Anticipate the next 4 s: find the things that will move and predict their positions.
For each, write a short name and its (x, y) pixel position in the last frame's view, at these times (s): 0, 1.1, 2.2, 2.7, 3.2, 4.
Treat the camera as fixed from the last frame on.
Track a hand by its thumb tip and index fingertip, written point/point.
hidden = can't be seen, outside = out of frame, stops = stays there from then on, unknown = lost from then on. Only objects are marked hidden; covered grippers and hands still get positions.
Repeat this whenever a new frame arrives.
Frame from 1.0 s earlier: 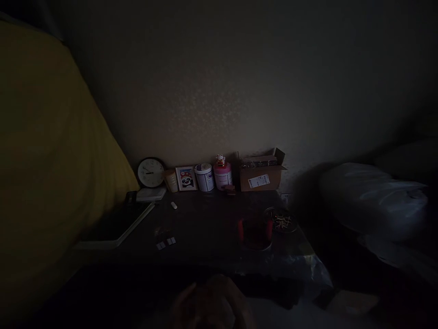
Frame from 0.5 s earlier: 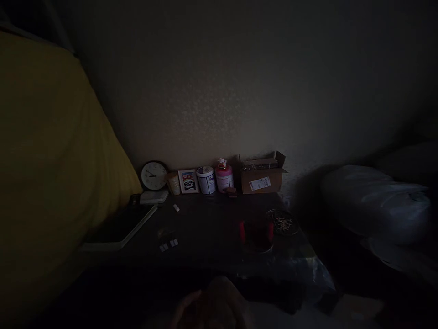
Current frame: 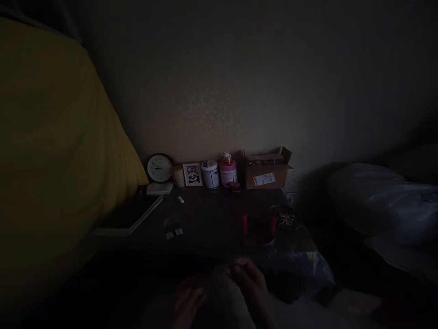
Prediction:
small white plastic piece: (199, 292) (205, 287) (207, 284) (206, 283) (206, 281) (208, 271)
left hand: (197, 296)/(200, 279) (198, 295)/(202, 278) (204, 279)/(208, 275) unknown
right hand: (233, 267)/(232, 268) (227, 271)/(226, 270) (222, 277)/(219, 282) (223, 278)/(222, 287) (224, 280)/(222, 294) (232, 277)/(226, 271)

